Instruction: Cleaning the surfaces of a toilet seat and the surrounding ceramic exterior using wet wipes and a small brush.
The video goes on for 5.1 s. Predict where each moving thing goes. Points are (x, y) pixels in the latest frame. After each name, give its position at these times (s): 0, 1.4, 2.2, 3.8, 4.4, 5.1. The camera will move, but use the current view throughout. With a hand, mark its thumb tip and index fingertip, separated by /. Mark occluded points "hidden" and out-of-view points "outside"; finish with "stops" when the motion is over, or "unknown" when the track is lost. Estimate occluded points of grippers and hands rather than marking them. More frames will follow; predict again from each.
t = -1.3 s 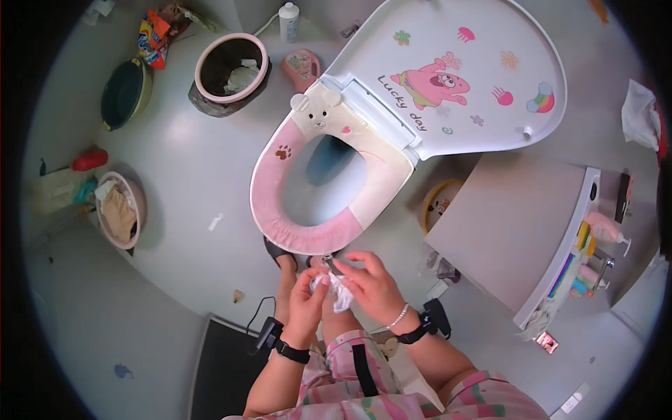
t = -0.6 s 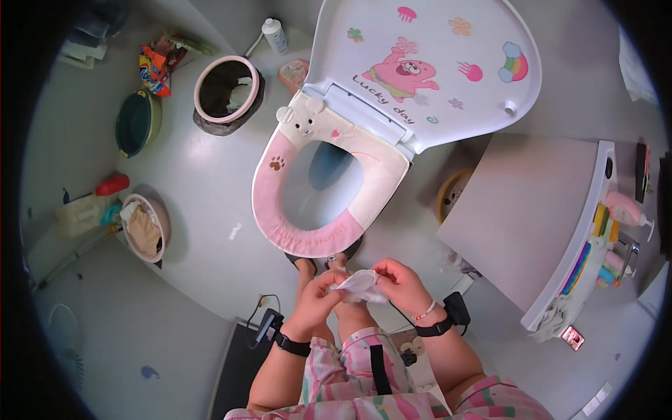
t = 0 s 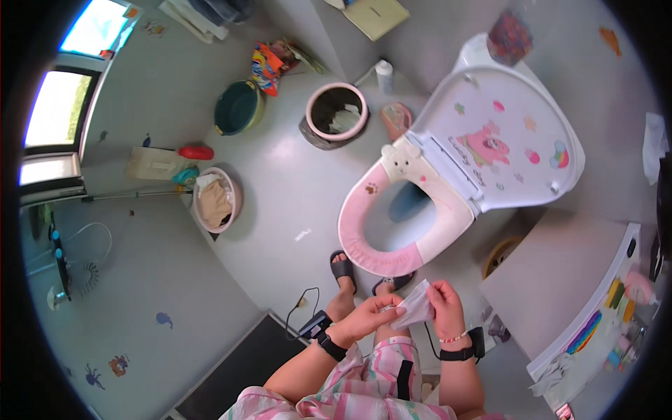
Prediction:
white wet wipe: (414, 306) (209, 146) (225, 129) (164, 130) (247, 193) (362, 264)
small blue brush: hidden hidden hidden (174, 134) (245, 241) (360, 285)
left hand: (402, 311)/(407, 311) (202, 151)/(207, 145) (217, 133)/(222, 130) (153, 121)/(169, 112) (225, 202)/(247, 169) (357, 200)/(383, 222)
right hand: (431, 289)/(430, 292) (262, 96)/(269, 90) (304, 91)/(306, 87) (169, 144)/(171, 138) (241, 265)/(242, 253) (357, 320)/(360, 305)

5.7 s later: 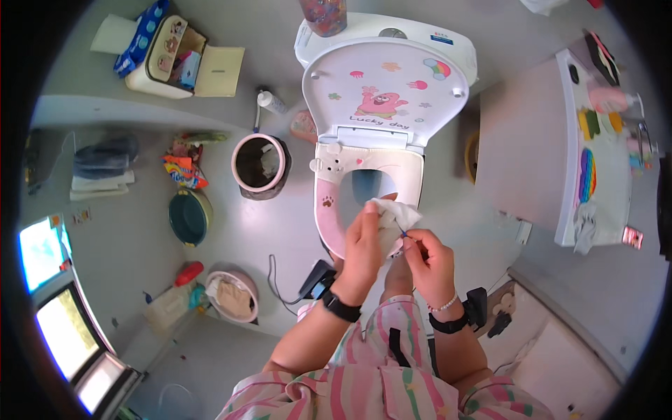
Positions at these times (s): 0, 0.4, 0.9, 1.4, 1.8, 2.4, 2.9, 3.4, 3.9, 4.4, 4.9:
white wet wipe: (395, 218) (418, 152) (405, 140) (364, 127) (367, 134) (352, 136) (353, 136) (366, 129) (395, 128) (400, 133) (372, 134)
crumpled white wipe: hidden hidden hidden hidden (365, 253) (354, 298) (349, 308) (348, 315) (353, 320) stops
left hand: (376, 206)/(395, 201) (420, 157)/(412, 151) (408, 141)/(401, 135) (373, 148)/(372, 143) (361, 246)/(362, 228) (348, 290)/(353, 276) (342, 300)/(347, 289) (342, 303)/(347, 291) (345, 306)/(350, 295) stops
right hand: (409, 243)/(409, 236) (429, 165)/(427, 162) (411, 138)/(409, 137) (378, 133)/(374, 129) (375, 129)/(374, 128) (362, 125)/(353, 122) (363, 126)/(359, 125) (366, 120)/(371, 116) (403, 127)/(403, 122) (403, 121)/(408, 120) (359, 116)/(362, 115)

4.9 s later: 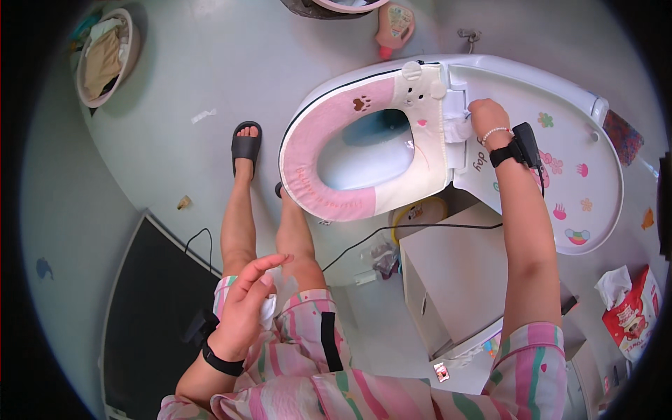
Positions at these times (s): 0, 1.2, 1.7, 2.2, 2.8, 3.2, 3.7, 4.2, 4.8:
white wet wipe: (458, 128) (466, 141) (463, 132) (464, 124) (462, 128) (464, 142) (465, 149) (467, 140) (465, 127)
crumpled white wipe: (269, 308) (270, 305) (268, 303) (276, 304) (284, 301) (284, 301) (278, 302) stops
left hand: (270, 275)/(283, 259) (273, 274)/(285, 261) (269, 272)/(283, 257) (279, 273)/(292, 260) (286, 271)/(298, 258) (288, 272)/(300, 258) (279, 272)/(291, 259) stops
right hand: (479, 112)/(477, 112) (484, 152)/(480, 146) (469, 150)/(469, 140) (476, 141)/(475, 138) (472, 137)/(472, 137) (470, 149)/(469, 153) (474, 168)/(472, 162) (463, 155)/(465, 153) (468, 152)/(469, 154)

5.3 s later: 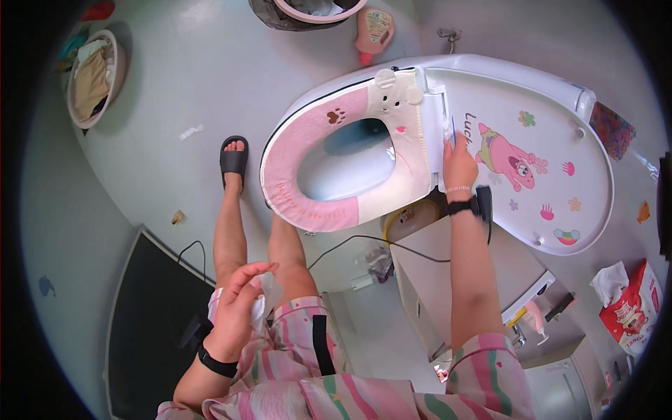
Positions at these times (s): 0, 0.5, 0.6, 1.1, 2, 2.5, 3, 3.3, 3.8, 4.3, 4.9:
white wet wipe: (448, 134) (449, 143) (448, 144) (453, 178) (398, 246) (284, 307) (265, 314) (277, 307) (317, 313) (474, 169) hidden
small blue brush: (454, 130) (445, 138) (444, 139) (444, 167) (438, 266) (344, 314) (422, 270) (394, 298) (336, 345) (457, 163) (433, 127)
crumpled white wipe: (258, 309) (258, 310) (257, 311) (247, 312) (256, 323) hidden hidden hidden hidden hidden hidden
left hand: (259, 280)/(271, 267) (258, 282)/(269, 268) (258, 283)/(268, 268) (247, 283)/(258, 270) (264, 298)/(277, 283) (289, 344)/(287, 299) (259, 317)/(270, 309) (270, 304)/(279, 294) (318, 312)/(332, 305) (256, 278)/(261, 271) (238, 269)/(241, 275)
right hand: (452, 143)/(456, 142) (455, 155)/(455, 155) (455, 156)/(455, 156) (457, 189)/(459, 191) (423, 264)/(419, 243) (313, 327)/(313, 320) (410, 274)/(397, 270) (339, 313)/(340, 291) (326, 348)/(342, 325) (456, 171)/(465, 158) (438, 140)/(441, 135)

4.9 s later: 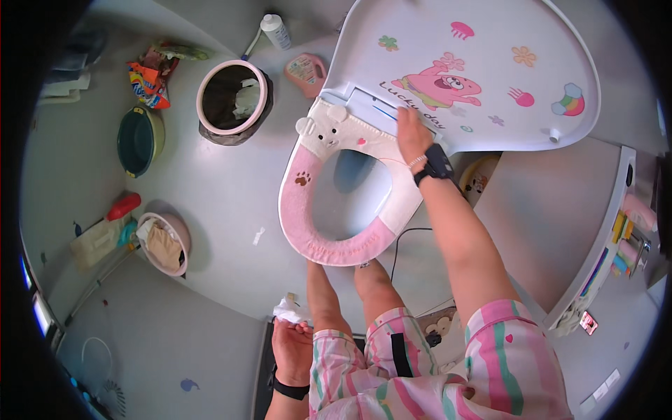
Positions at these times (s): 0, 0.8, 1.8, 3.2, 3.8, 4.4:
white wet wipe: hidden hidden (445, 259) (473, 331) (448, 329) (590, 138)
small blue brush: (390, 114) (377, 133) (480, 256) (519, 347) (436, 354) (306, 343)
crumpled white wipe: hidden hidden hidden (415, 382) (420, 375) (310, 365)
left hand: (286, 319)/(289, 322) (284, 326)/(290, 322) (325, 339)/(325, 331) (424, 364)/(429, 338) (431, 349)/(435, 328) (291, 344)/(303, 317)
right hand: (404, 120)/(404, 113) (393, 137)/(389, 129) (473, 253)/(466, 255) (506, 344)/(503, 340) (458, 344)/(460, 320) (603, 142)/(607, 127)

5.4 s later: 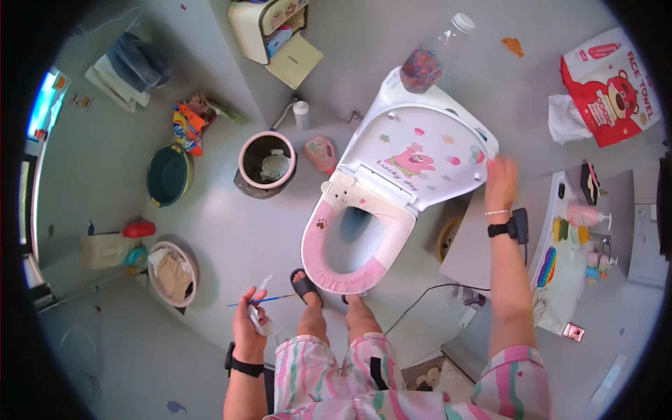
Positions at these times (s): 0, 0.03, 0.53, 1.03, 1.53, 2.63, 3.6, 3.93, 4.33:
white wet wipe: (494, 155) (496, 165) (460, 128) (397, 169) (420, 106) hidden (453, 184) (418, 199) (415, 194)
small blue brush: (262, 300) (262, 299) (261, 297) (272, 284) (265, 262) (229, 373) (276, 267) (323, 270) (322, 269)
crumpled white wipe: (259, 320) (259, 320) (262, 314) (278, 297) (270, 276) hidden (282, 282) (322, 282) (321, 281)
left hand: (244, 298)/(256, 289) (243, 297)/(255, 289) (246, 300)/(253, 290) (260, 289)/(265, 279) (252, 267)/(255, 256) (226, 372)/(223, 371) (267, 275)/(267, 259) (311, 268)/(318, 257) (308, 269)/(316, 258)
right hand: (491, 166)/(494, 156) (494, 173)/(497, 164) (454, 150)/(452, 130) (396, 192)/(391, 172) (397, 129)/(413, 109) (444, 360)/(451, 356) (438, 199)/(440, 192) (418, 208)/(419, 205) (418, 203)/(417, 202)

